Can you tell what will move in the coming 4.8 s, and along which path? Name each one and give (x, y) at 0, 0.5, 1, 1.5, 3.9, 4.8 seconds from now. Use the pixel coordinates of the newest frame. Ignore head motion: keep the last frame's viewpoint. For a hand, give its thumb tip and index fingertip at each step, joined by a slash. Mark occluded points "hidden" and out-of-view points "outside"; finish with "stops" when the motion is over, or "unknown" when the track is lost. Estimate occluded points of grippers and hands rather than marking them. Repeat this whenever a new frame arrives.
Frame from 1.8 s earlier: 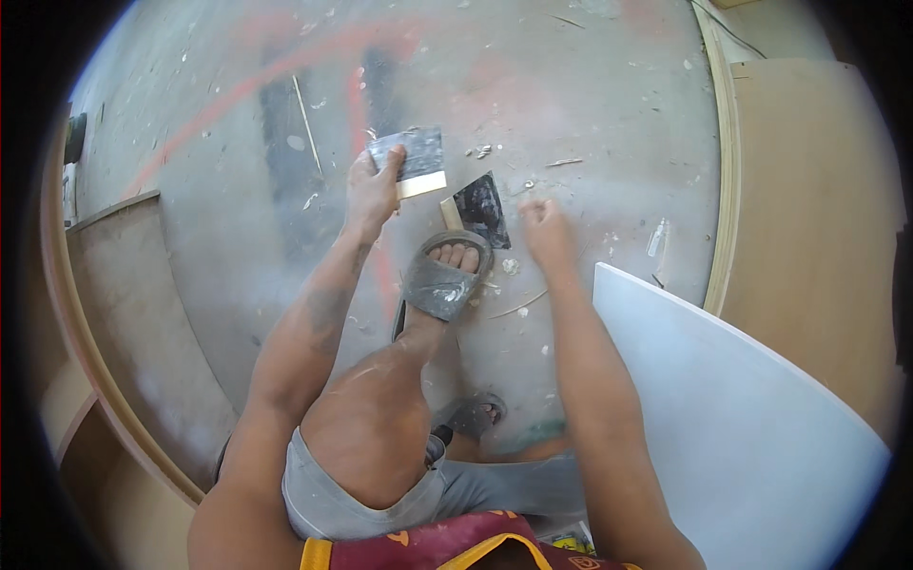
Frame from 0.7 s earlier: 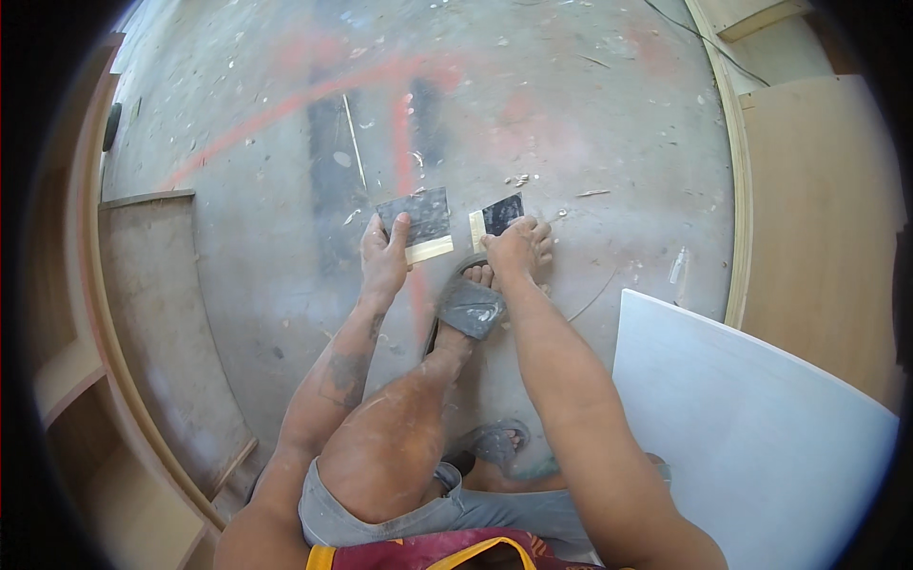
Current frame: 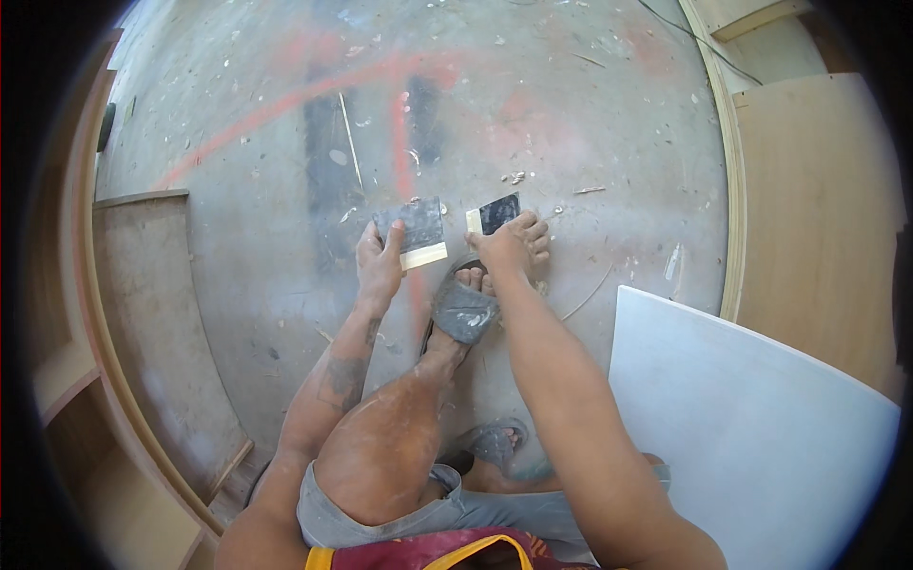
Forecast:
wide metal scraper with pale wooden grip: (414, 234) (413, 230) (410, 233) (442, 236) (465, 253) (472, 233)
smaller dark stained scraper with wooden grip: (494, 217) (485, 221) (524, 210) (496, 228) stops
left hand: (401, 217)/(402, 224) (398, 213)/(400, 217) (394, 216)/(396, 221) (425, 217)/(427, 221) (470, 238)/(454, 250) (484, 214)/(460, 227)
right hand: (484, 235)/(530, 221) (482, 236)/(518, 203) (495, 236)/(482, 237) (515, 229)/(533, 221) (469, 256)/(478, 252) (486, 219)/(489, 232)

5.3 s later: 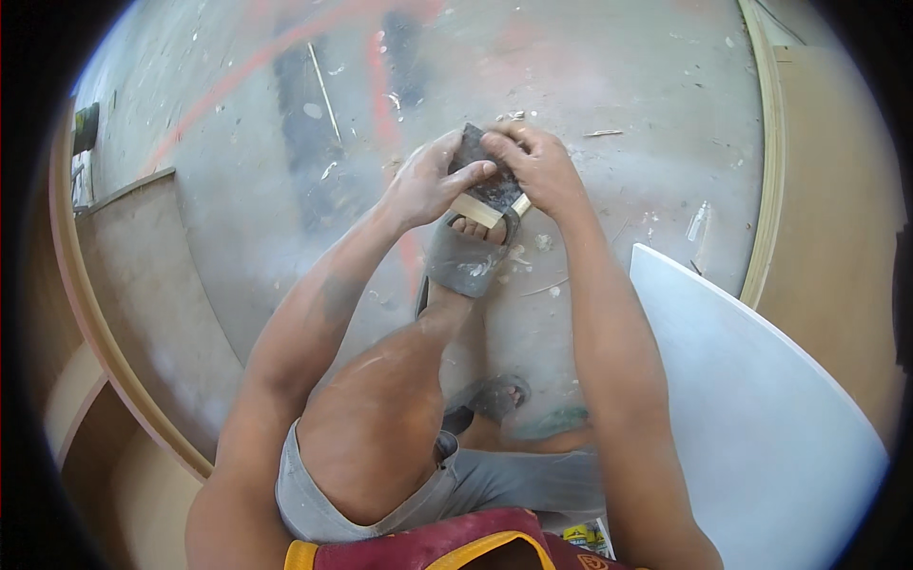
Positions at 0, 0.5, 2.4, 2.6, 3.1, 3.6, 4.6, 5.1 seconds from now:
wide metal scraper with pale wooden grip: (485, 178) (399, 164) (575, 254) (572, 262) (524, 202) (562, 242) (522, 213) (530, 204)
smaller dark stained scraper with wooden grip: (516, 197) (516, 197) (502, 183) (517, 183) (502, 162) (501, 178) (520, 165) (520, 165)
left hand: (491, 159)/(481, 151) (388, 144)/(390, 136) (480, 183)/(471, 178) (504, 180)/(488, 178) (513, 215)/(494, 243) (480, 175)/(467, 152) (512, 191)/(486, 198) (520, 184)/(495, 188)
right hand: (511, 120)/(522, 109) (549, 185)/(564, 171) (607, 245)/(604, 237) (614, 251)/(599, 249) (593, 214)/(603, 217) (545, 252)/(564, 235) (525, 206)/(537, 205) (535, 198)/(545, 198)

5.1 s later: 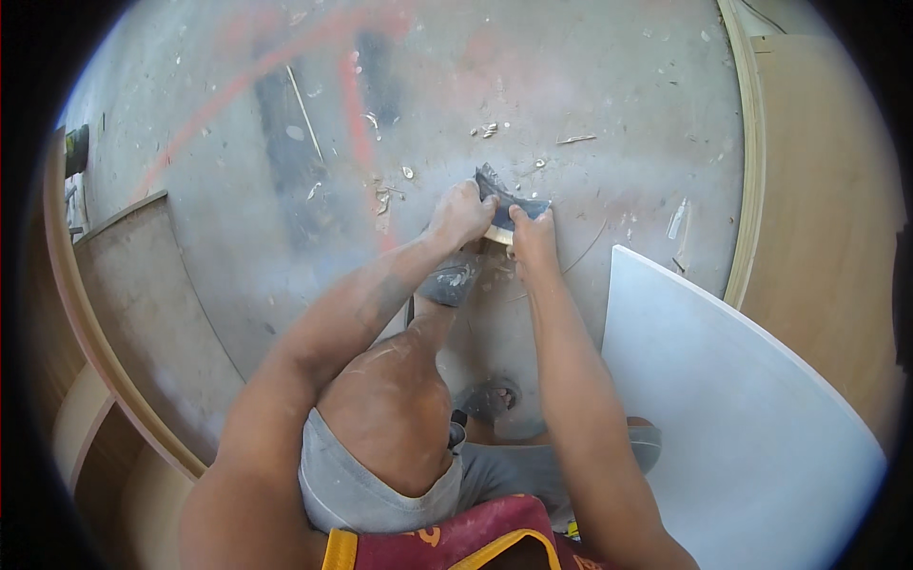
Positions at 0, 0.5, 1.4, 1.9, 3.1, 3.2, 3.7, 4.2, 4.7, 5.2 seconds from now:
wide metal scraper with pale wooden grip: (509, 214) (509, 240) (494, 227) (492, 201) (507, 210) (491, 216) (486, 184) (485, 221) (471, 194) (490, 223)
left hand: (497, 196)/(474, 200) (498, 216)/(479, 214) (482, 205)/(458, 201) (480, 193)/(457, 198) (497, 193)/(475, 198) (478, 194)/(456, 198) (475, 171)/(456, 184) (471, 204)/(450, 206) (458, 186)/(438, 198) (476, 207)/(453, 208)
right hand: (514, 207)/(524, 206) (511, 230)/(523, 225) (496, 222)/(506, 220) (499, 196)/(515, 195) (518, 197)/(542, 193) (495, 196)/(517, 192) (494, 179)/(515, 179) (496, 209)/(519, 203) (479, 185)/(500, 188) (493, 214)/(501, 220)

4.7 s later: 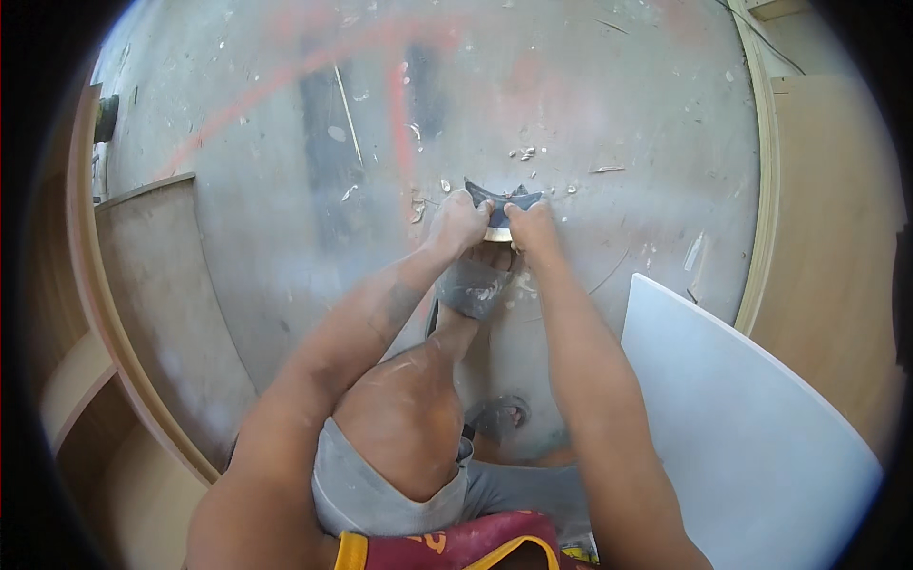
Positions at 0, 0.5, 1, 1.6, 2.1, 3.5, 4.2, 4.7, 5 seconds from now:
wide metal scraper with pale wooden grip: (501, 212) (517, 242) (505, 226) (502, 240) (518, 200) (525, 273) (456, 243) (586, 293) (563, 287)
smaller dark stained scraper with wooden grip: (519, 192) (519, 192) (519, 192) (519, 192) (519, 192) (519, 192) (519, 192) (523, 230) (524, 229)
left hand: (490, 202)/(469, 213) (506, 224)/(483, 224) (497, 216)/(474, 222) (491, 217)/(468, 221) (509, 183)/(484, 189) (526, 259)/(519, 245) (437, 223)/(437, 225) (502, 219)/(477, 216) (504, 210)/(483, 203)
right hand: (509, 204)/(528, 209) (519, 234)/(527, 241) (511, 220)/(523, 224) (503, 226)/(515, 232) (523, 194)/(539, 194) (533, 264)/(536, 262) (547, 290)/(566, 262) (583, 303)/(594, 285) (574, 289)/(583, 281)

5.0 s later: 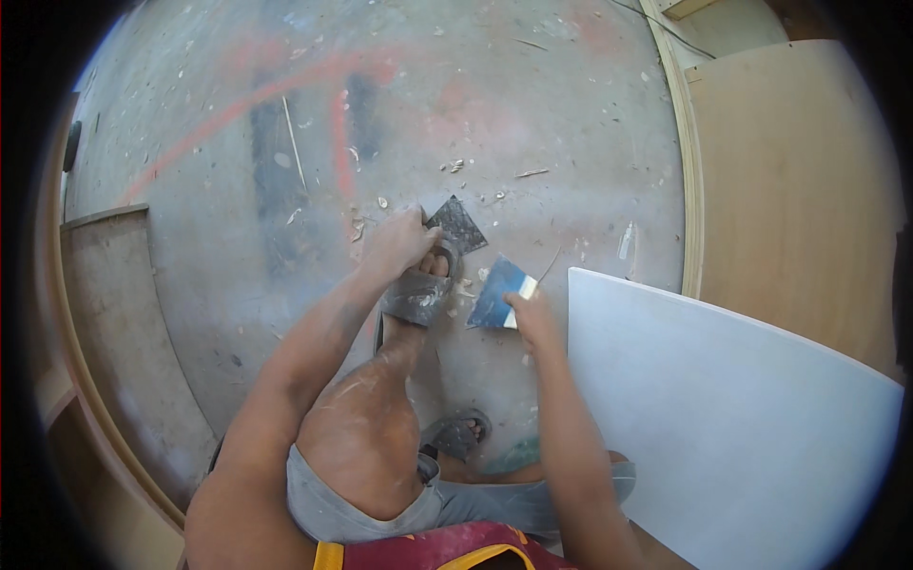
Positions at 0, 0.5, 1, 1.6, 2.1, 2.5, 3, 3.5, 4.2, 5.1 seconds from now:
wide metal scraper with pale wooden grip: (502, 295) (509, 275) (471, 271) (454, 262) (459, 256) (465, 231) (467, 269) (373, 295) (395, 271) (514, 304)
smaller dark stained scraper with wooden grip: (454, 227) (469, 214) (457, 246) (447, 239) (450, 237) (448, 251) (405, 219) (366, 226) (395, 219) (479, 218)
left hand: (437, 223)/(417, 219) (457, 215)/(447, 210) (454, 249)/(452, 255) (451, 246)/(448, 243) (450, 252)/(453, 248) (448, 251)/(438, 251) (392, 199)/(404, 197) (411, 216)/(444, 210) (426, 246)/(444, 224) (463, 166)/(457, 191)
right hand: (513, 295)/(521, 287) (502, 271)/(510, 258) (479, 270)/(474, 249) (470, 258)/(462, 236) (472, 264)/(464, 239) (470, 230)/(467, 209) (467, 282)/(465, 253) (387, 335)/(364, 318) (406, 292)/(393, 264) (488, 275)/(463, 277)

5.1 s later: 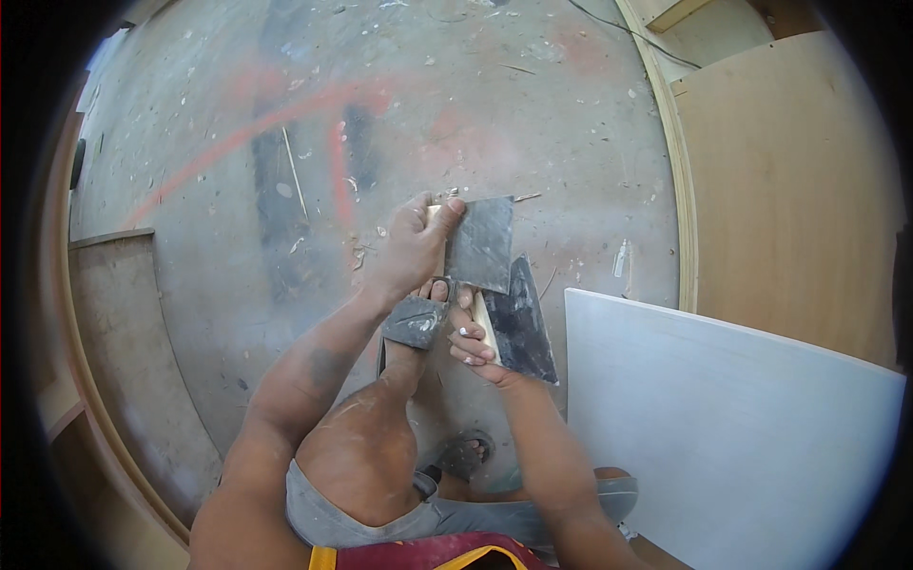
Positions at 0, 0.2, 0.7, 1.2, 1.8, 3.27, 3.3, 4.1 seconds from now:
wide metal scraper with pale wooden grip: (514, 325) (521, 350) (516, 265) (495, 276) (500, 275) (498, 296) (497, 297) hidden
smaller dark stained scraper with wooden grip: (475, 244) (503, 297) (459, 274) (432, 241) (436, 261) (464, 261) (465, 263) (423, 254)
left hand: (459, 194)/(454, 218) (492, 251)/(473, 260) (447, 222)/(436, 241) (406, 212)/(388, 235) (430, 236)/(431, 239) (462, 237)/(453, 260) (463, 238)/(451, 261) (412, 232)/(416, 239)
right hand: (487, 298)/(464, 301) (493, 288)/(468, 299) (540, 244)/(521, 251) (488, 293)/(511, 257) (467, 286)/(478, 257) (493, 294)/(504, 272) (490, 296)/(499, 274) (481, 264)/(473, 245)

